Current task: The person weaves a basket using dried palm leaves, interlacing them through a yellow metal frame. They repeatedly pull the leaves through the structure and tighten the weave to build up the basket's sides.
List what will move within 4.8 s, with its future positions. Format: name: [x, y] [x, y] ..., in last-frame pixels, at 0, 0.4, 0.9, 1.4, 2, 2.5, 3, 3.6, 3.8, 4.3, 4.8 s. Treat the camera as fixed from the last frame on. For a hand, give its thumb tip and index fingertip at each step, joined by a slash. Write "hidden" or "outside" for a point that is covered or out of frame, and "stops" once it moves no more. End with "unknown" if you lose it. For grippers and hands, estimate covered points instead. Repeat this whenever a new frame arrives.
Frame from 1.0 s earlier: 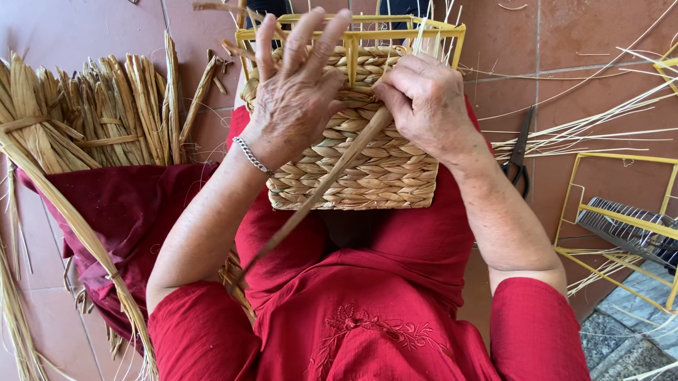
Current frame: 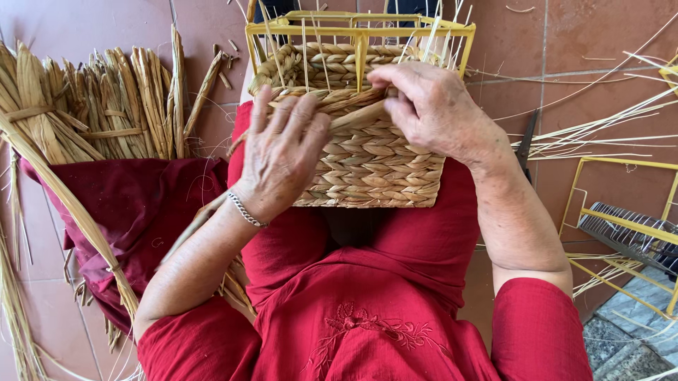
long pale dried leaf strand: [344, 121] [216, 92] [344, 106] [353, 108] [348, 124] [366, 123] [380, 123] [354, 118] [357, 115] outside outside
short brown dried leaf strand: [284, 109] [324, 91] [263, 102] [256, 101] [290, 95] [293, 96] [292, 92] [292, 81] [292, 80] [276, 89] [309, 126]
left hand: [322, 134]/[326, 113] [307, 83]/[315, 55] [354, 118]/[346, 106] [343, 115]/[333, 111] [359, 129]/[347, 109] [355, 141]/[349, 138] [381, 144]/[375, 99] [376, 115]/[373, 100] [366, 118]/[364, 101] [344, 94]/[351, 78] [356, 62]/[352, 56]
right hand: [390, 99]/[377, 80] [393, 92]/[380, 50] [388, 90]/[377, 66] [381, 90]/[374, 74] [382, 93]/[376, 80] [380, 93]/[379, 72] [374, 91]/[378, 70] [380, 96]/[372, 74] [388, 97]/[370, 71] [381, 72]/[386, 45] [348, 82]/[366, 76]

